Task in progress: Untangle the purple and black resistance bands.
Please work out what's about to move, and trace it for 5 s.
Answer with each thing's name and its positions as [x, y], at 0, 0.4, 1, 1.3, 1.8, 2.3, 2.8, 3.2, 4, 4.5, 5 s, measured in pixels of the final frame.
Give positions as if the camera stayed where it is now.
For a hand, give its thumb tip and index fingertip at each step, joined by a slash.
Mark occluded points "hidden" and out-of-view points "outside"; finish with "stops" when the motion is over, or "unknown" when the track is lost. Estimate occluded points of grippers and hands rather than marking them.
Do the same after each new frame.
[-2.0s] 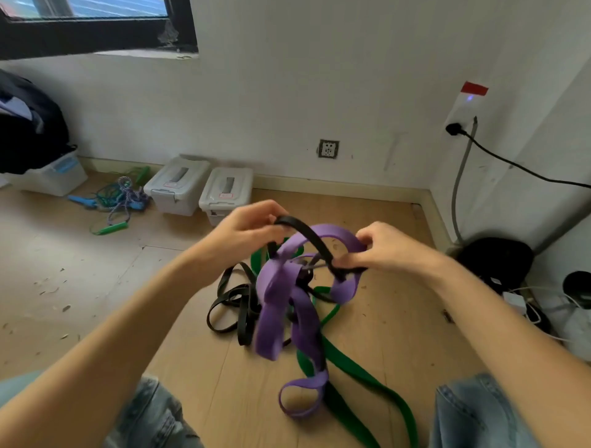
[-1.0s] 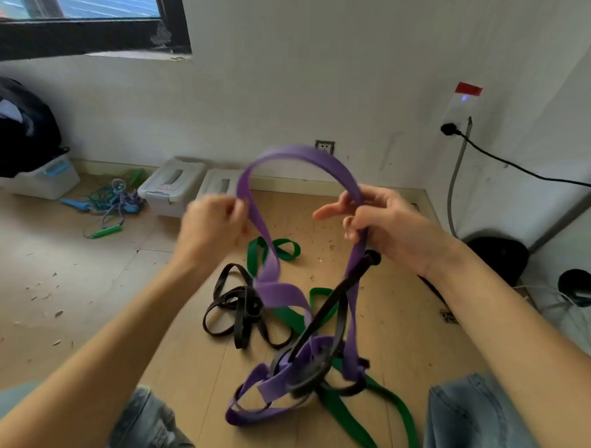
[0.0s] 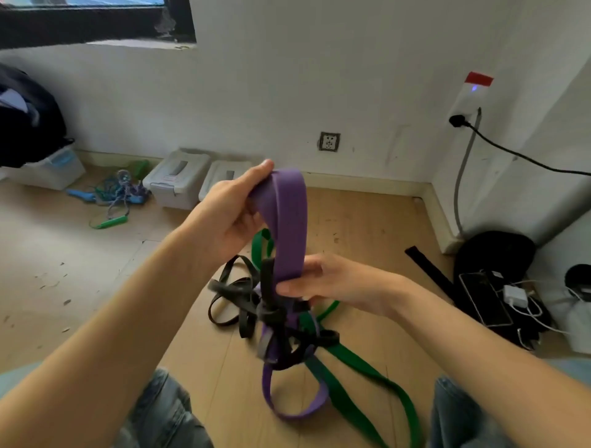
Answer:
purple resistance band: [286, 268] [323, 310] [304, 279] [315, 288] [309, 296] [255, 287] [347, 306] [285, 267] [329, 277] [322, 287] [336, 263]
knotted black resistance band: [277, 319] [322, 278] [304, 251] [326, 279] [301, 272] [270, 258] [328, 287] [288, 249] [324, 272] [329, 282] [332, 277]
left hand: [275, 159]/[281, 174] [328, 263]/[324, 270] [260, 232]/[244, 221] [304, 255]/[301, 242] [296, 208]/[299, 205] [277, 174]/[293, 192] [332, 324]/[328, 289] [282, 208]/[283, 199] [296, 249]/[284, 242] [334, 274]/[319, 265] [276, 218]/[281, 204]
right hand: [275, 289]/[265, 292] [322, 207]/[310, 231] [352, 205]/[361, 211] [342, 192]/[349, 199] [329, 227]/[323, 243] [279, 260]/[282, 250] [337, 209]/[321, 213] [329, 215]/[300, 224] [340, 209]/[339, 213] [335, 202]/[332, 208] [373, 189]/[365, 198]

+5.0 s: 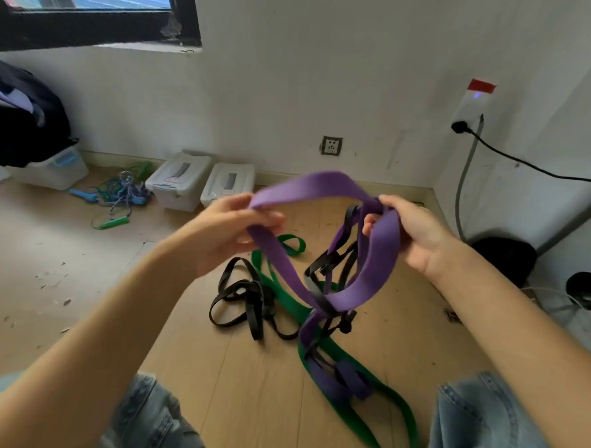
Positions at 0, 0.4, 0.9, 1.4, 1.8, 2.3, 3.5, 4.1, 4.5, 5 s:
purple resistance band: [337, 268] [304, 298] [320, 292] [286, 288] [286, 310] [318, 314] [311, 269] [268, 304] [284, 303] [297, 294]
knotted black resistance band: [332, 282] [317, 340] [326, 344] [279, 316] [266, 287] [320, 323] [302, 269] [297, 280] [311, 252] [320, 271]
left hand: [278, 222]/[282, 209] [290, 188]/[294, 194] [310, 250]/[311, 234] [273, 156]/[284, 168] [274, 177]/[285, 190] [322, 301]/[311, 260] [298, 274]/[299, 268] [280, 198]/[290, 209] [314, 262]/[299, 280] [273, 227]/[264, 221]
right hand: [375, 195]/[366, 204] [291, 275]/[281, 231] [332, 197]/[335, 214] [295, 276]/[292, 240] [311, 218]/[302, 227] [344, 207]/[334, 210] [371, 198]/[367, 206] [288, 344]/[286, 314] [317, 222]/[316, 229] [347, 208]/[350, 230]

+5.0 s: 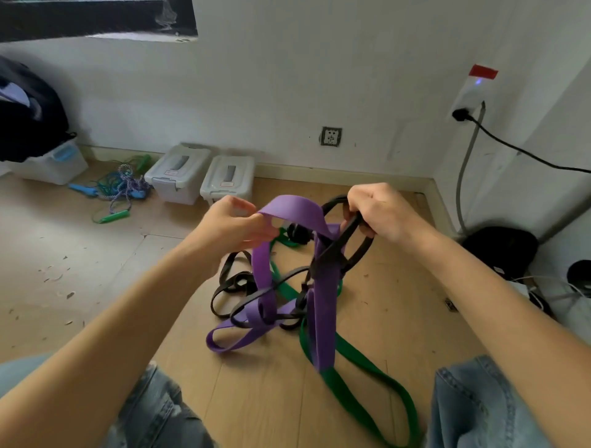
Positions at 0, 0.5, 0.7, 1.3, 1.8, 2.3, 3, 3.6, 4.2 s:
purple resistance band: [295, 282] [296, 299] [287, 284] [286, 302] [319, 283] [317, 277] [324, 264] [317, 275] [295, 257]
knotted black resistance band: [319, 259] [321, 253] [314, 247] [313, 252] [331, 288] [312, 304] [308, 315] [308, 354] [289, 312]
left hand: [271, 216]/[262, 210] [318, 246]/[305, 232] [301, 233]/[279, 216] [313, 214]/[302, 188] [275, 289]/[283, 280] [317, 210]/[319, 207] [311, 237]/[307, 226] [336, 287]/[337, 253] [288, 164]/[304, 169]
right hand: [345, 195]/[349, 217] [322, 211]/[320, 219] [312, 239]/[310, 223] [309, 257]/[299, 213] [351, 204]/[365, 200] [344, 215]/[340, 193] [358, 186]/[355, 186] [346, 185]/[337, 181] [305, 218]/[301, 204]

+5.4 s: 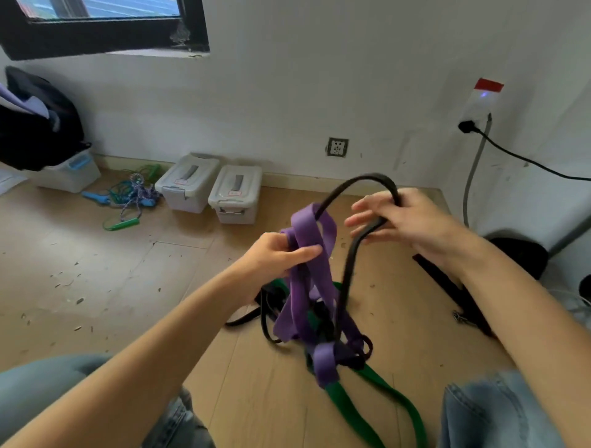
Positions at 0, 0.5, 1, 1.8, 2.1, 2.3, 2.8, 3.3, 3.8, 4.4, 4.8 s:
purple resistance band: [311, 291] [285, 282] [305, 319] [298, 337] [296, 328] [313, 337] [303, 325] [309, 323] [287, 298] [318, 282] [327, 269]
knotted black resistance band: [351, 249] [287, 319] [344, 269] [317, 267] [360, 239] [340, 244] [316, 255] [338, 239] [300, 261] [295, 253] [311, 273]
left hand: [317, 252]/[318, 248] [316, 198]/[317, 217] [288, 240]/[269, 204] [294, 184]/[302, 193] [349, 300]/[354, 291] [313, 217]/[317, 225] [310, 262]/[311, 252] [348, 273]/[351, 270] [309, 220]/[308, 237] [269, 219]/[250, 225] [342, 265]/[333, 239]
right hand: [364, 198]/[351, 207] [310, 275]/[297, 258] [330, 211]/[324, 213] [295, 264]/[291, 257] [352, 180]/[341, 192] [362, 194]/[353, 205] [321, 213]/[315, 225] [357, 176]/[351, 194] [309, 272]/[307, 263] [364, 191]/[362, 213] [347, 186]/[339, 197]

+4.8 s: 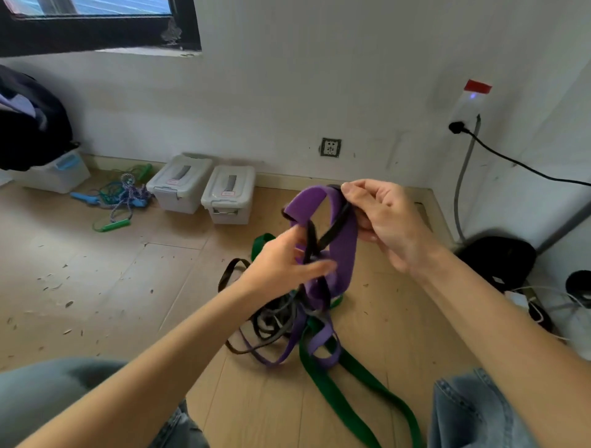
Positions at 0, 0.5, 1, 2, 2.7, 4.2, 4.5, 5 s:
purple resistance band: [321, 268] [316, 265] [317, 274] [304, 276] [286, 293] [300, 281] [300, 288] [309, 292]
knotted black resistance band: [305, 272] [260, 288] [265, 334] [271, 300] [268, 317] [273, 375] [264, 394] [274, 390]
left hand: [336, 264]/[327, 238] [273, 212]/[275, 219] [313, 261]/[322, 242] [269, 191]/[277, 193] [267, 227]/[262, 239] [281, 167]/[287, 169] [307, 210]/[314, 211] [279, 166]/[285, 182]
right hand: [340, 185]/[333, 197] [367, 204]/[375, 198] [352, 210]/[325, 191] [330, 221]/[339, 200] [326, 283]/[322, 265] [321, 275]/[308, 229] [306, 236]/[309, 234] [310, 259]/[301, 245]

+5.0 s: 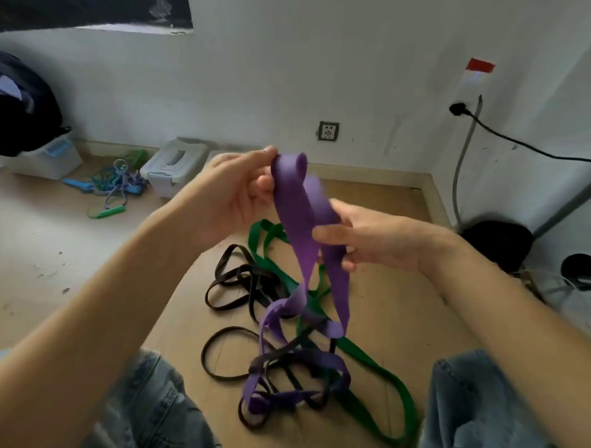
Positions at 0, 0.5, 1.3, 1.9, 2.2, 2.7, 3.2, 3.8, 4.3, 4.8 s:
purple resistance band: [303, 272] [308, 272] [265, 289] [287, 265] [287, 244] [306, 275] [309, 285] [307, 316] [327, 324] [332, 338]
knotted black resistance band: [268, 369] [263, 369] [250, 380] [262, 354] [255, 337] [256, 323] [252, 336] [246, 322] [293, 282] [301, 278]
left hand: [272, 143]/[278, 160] [316, 271]/[320, 261] [266, 186]/[291, 222] [298, 207]/[302, 201] [298, 179]/[311, 180] [271, 199]/[275, 192] [278, 231]/[279, 219] [286, 217]/[285, 226] [290, 278]/[296, 270] [311, 274]/[302, 263]
right hand: [304, 239]/[296, 226] [321, 184]/[320, 176] [273, 238]/[270, 233] [318, 231]/[305, 228] [294, 218]/[289, 211] [337, 261]/[351, 260] [340, 183]/[338, 178] [337, 260]/[338, 217] [349, 155]/[342, 159] [362, 147]/[351, 155]

